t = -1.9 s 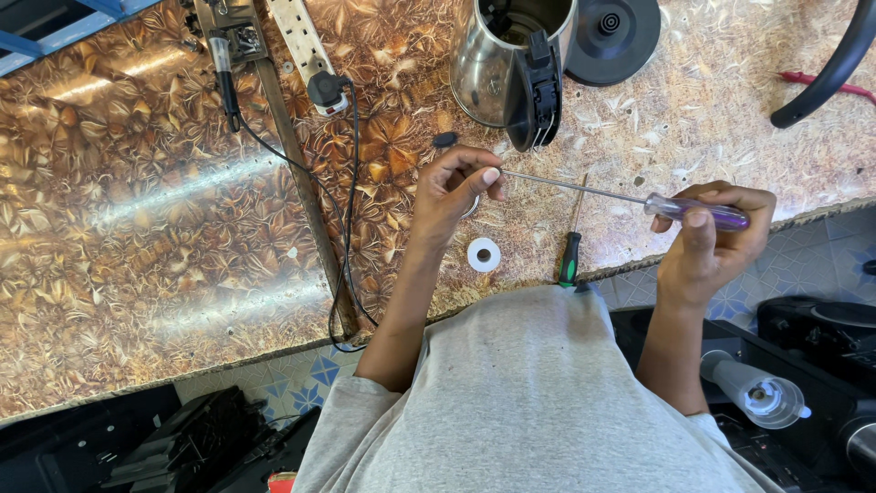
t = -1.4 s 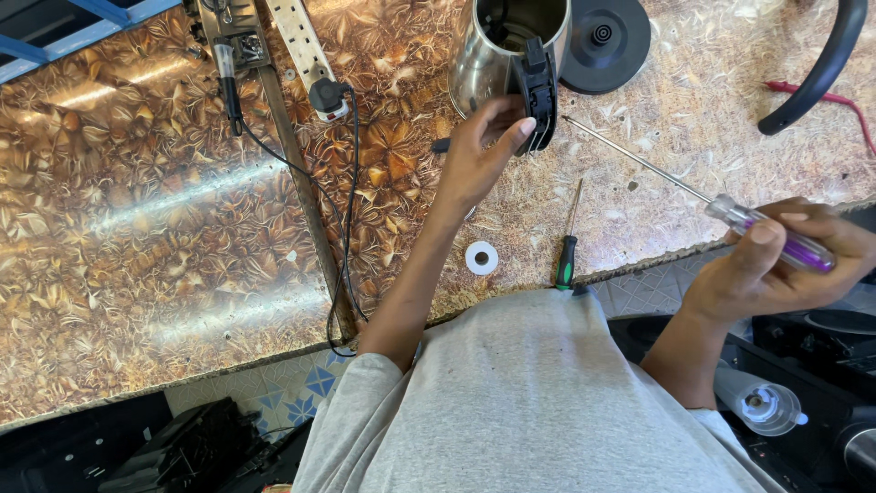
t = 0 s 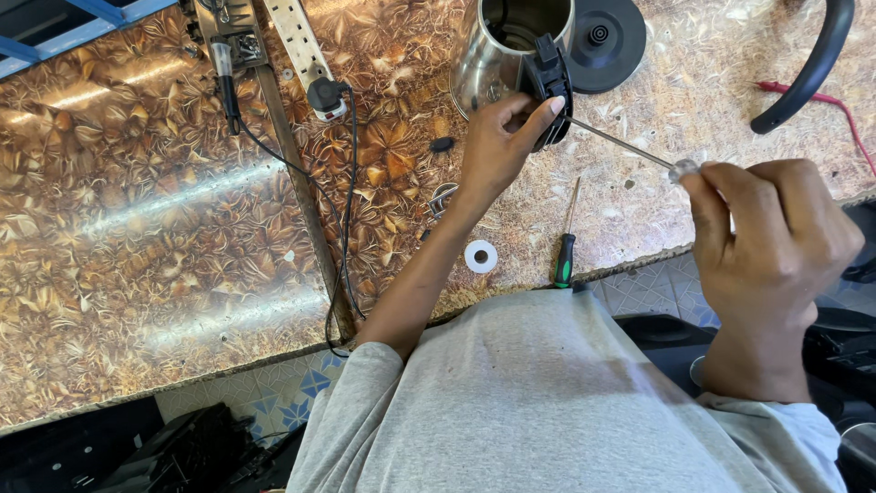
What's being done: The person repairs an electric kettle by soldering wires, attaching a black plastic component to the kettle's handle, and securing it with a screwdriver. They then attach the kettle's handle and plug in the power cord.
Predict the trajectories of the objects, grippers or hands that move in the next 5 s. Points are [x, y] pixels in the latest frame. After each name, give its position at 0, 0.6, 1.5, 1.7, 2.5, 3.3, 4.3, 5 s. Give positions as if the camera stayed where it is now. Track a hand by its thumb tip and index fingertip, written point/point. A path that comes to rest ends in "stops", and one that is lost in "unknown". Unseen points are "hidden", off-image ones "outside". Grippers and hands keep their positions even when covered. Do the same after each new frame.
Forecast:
purple-handled screwdriver: [676, 170] [669, 161] [656, 163] [666, 162] [661, 154] [652, 172] [701, 169] [593, 148]
steel electric kettle: [512, 58] [512, 55] [511, 57] [508, 56] [505, 59] [508, 58] [512, 67] [511, 81]
left hand: [557, 113]/[554, 130] [557, 115]/[536, 147] [555, 117]/[535, 149] [554, 117]/[535, 148] [552, 119]/[534, 149] [553, 121]/[541, 148] [545, 168]/[533, 135] [514, 186]/[517, 169]
right hand: [682, 178]/[709, 174] [676, 190]/[705, 158] [706, 189]/[673, 169] [685, 185]/[713, 151] [680, 173]/[697, 157] [689, 198]/[660, 190] [751, 198]/[738, 195] [594, 197]/[607, 173]

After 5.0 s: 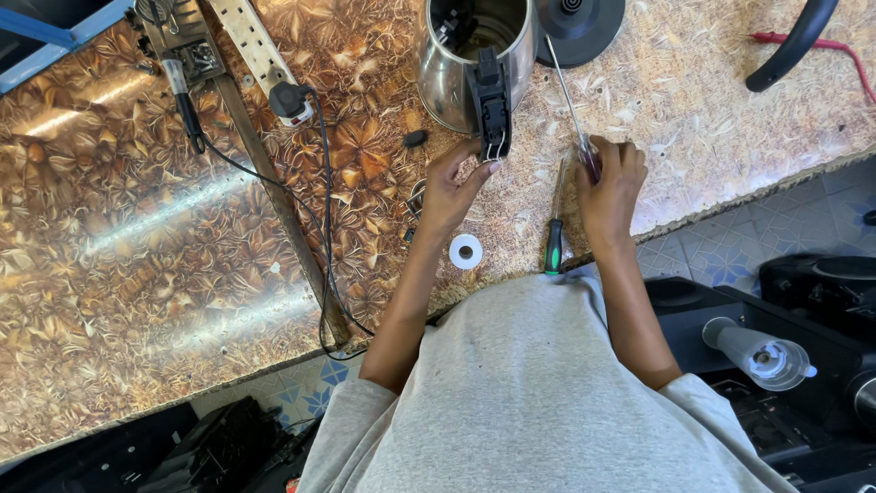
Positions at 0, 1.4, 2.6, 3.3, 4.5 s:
left hand: [493, 174]/[494, 156] [497, 170]/[499, 149] [492, 170]/[499, 150] [494, 169]/[498, 154] [422, 159]/[421, 140]
right hand: [582, 174]/[593, 148] [498, 153]/[506, 138] [496, 147]/[495, 140] [535, 158]/[533, 147] [548, 198]/[525, 210]

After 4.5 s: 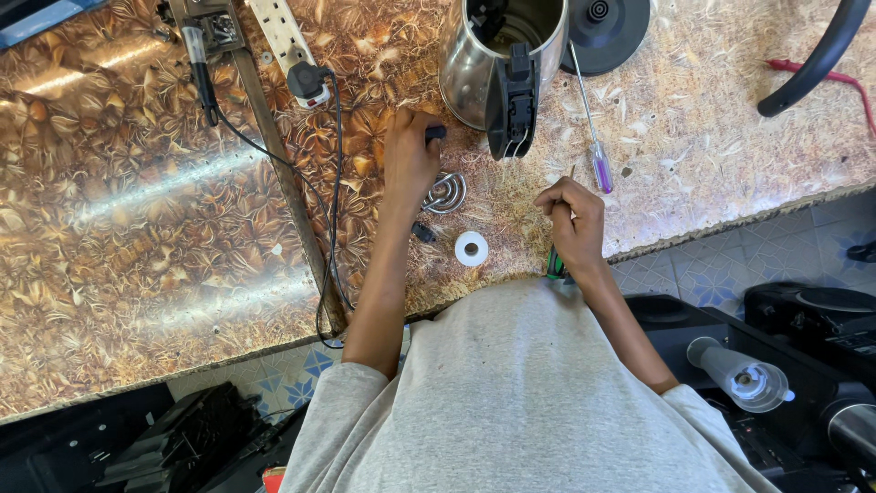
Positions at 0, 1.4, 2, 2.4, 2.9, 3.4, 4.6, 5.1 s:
small black oval plastic piece: [434, 133] [511, 192] [531, 181] [538, 182] [539, 188] [531, 172] [524, 128] [517, 120]
left hand: [437, 153]/[439, 133] [496, 209]/[512, 181] [493, 188]/[510, 169] [490, 179]/[502, 164] [518, 202]/[519, 188] [518, 197]/[522, 191] [497, 191]/[513, 174] [499, 190]/[515, 176]
right hand: [560, 202]/[537, 211] [512, 213]/[524, 190] [532, 197]/[544, 180] [537, 193]/[541, 178] [539, 202]/[543, 175] [530, 194]/[544, 166] [530, 137]/[529, 114] [522, 130]/[521, 107]

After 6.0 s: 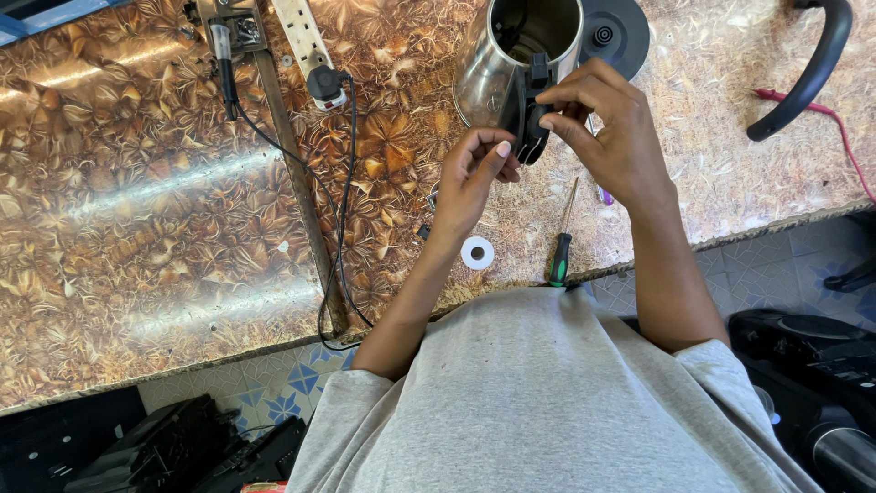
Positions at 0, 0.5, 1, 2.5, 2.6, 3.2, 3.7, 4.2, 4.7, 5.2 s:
left hand: [506, 154]/[513, 150] [506, 159]/[514, 150] [503, 160]/[512, 152] [508, 161]/[514, 147] [508, 161]/[514, 147] [507, 162]/[513, 149] [503, 155]/[512, 142] [510, 140]/[521, 128] [541, 129]/[526, 134] [553, 119]/[530, 152]
right hand: [539, 125]/[539, 108] [536, 136]/[537, 115] [539, 122]/[539, 105] [542, 145]/[560, 145] [541, 145]/[560, 147] [537, 140]/[552, 142] [536, 139]/[554, 130] [547, 134]/[561, 120] [542, 142]/[556, 114] [533, 154]/[540, 141]

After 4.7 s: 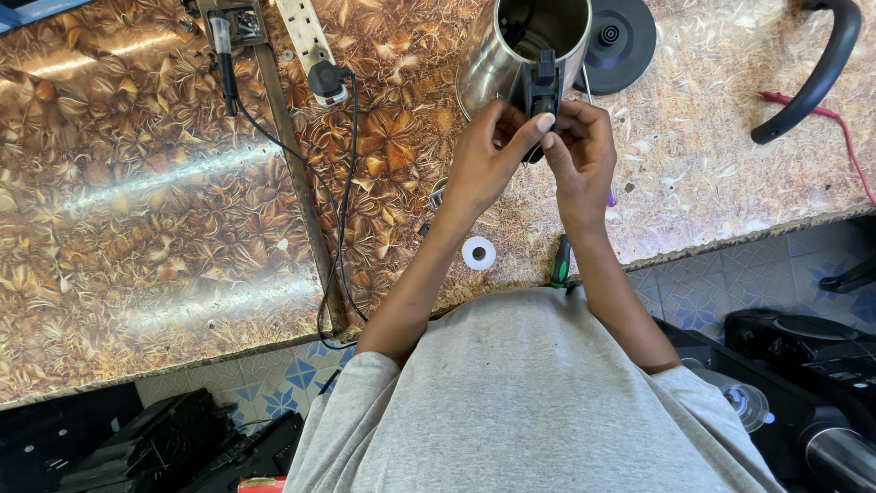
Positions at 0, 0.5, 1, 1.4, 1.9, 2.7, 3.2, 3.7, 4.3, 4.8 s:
small black oval plastic piece: [543, 112] [548, 119] [546, 114] [544, 117] [548, 115] [527, 170] [538, 170] [540, 168] [536, 165] [569, 142]
left hand: [548, 128]/[532, 132] [561, 118]/[535, 151] [555, 142]/[535, 149] [553, 144]/[529, 98] [559, 146]/[548, 102] [516, 171]/[539, 163] [527, 166]/[529, 143] [528, 169]/[534, 141] [535, 168]/[531, 136] [500, 151]/[501, 131]
right hand: [548, 141]/[563, 112] [538, 152]/[545, 139] [539, 151]/[544, 140] [537, 154]/[542, 141] [536, 156]/[541, 143] [561, 175]/[557, 148] [556, 180]/[548, 157] [558, 179]/[553, 158] [531, 189]/[545, 148] [556, 159]/[579, 129]

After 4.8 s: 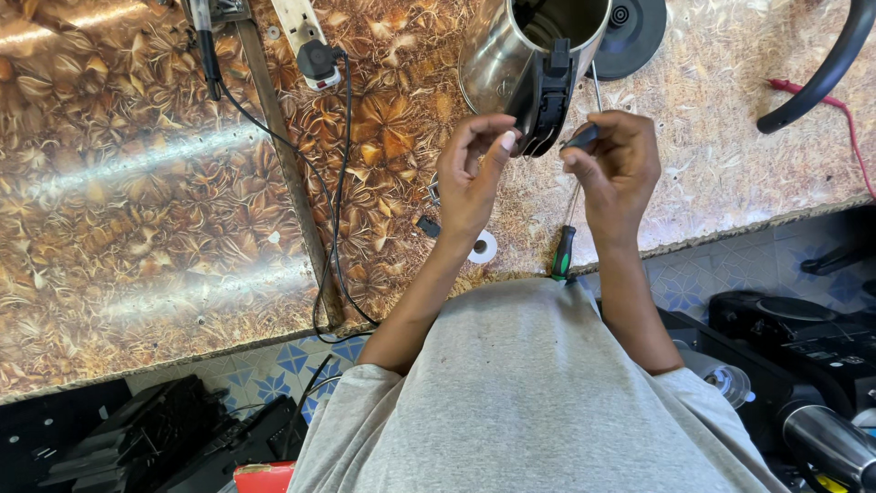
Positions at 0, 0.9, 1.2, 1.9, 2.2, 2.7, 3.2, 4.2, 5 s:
small black oval plastic piece: [582, 137] [548, 119] [547, 116] [551, 115] [554, 116] [554, 111] [558, 109] [577, 122] [556, 110]
steel electric kettle: [532, 55] [520, 64] [516, 65] [517, 83] [522, 81] [526, 72] [534, 66] [544, 49] [544, 46]
left hand: [509, 146]/[511, 124] [546, 163]/[542, 131] [528, 156]/[542, 129] [538, 145]/[550, 128] [539, 146]/[550, 127] [538, 142]/[554, 127] [550, 140]/[559, 146] [542, 141]/[533, 108] [547, 130]/[528, 102]
right hand: [567, 155]/[593, 123] [532, 139]/[556, 102] [549, 140]/[556, 104] [554, 121]/[548, 100] [562, 127]/[554, 102] [563, 121]/[553, 92] [564, 119]/[564, 89] [590, 144]/[593, 129] [557, 140]/[556, 152]

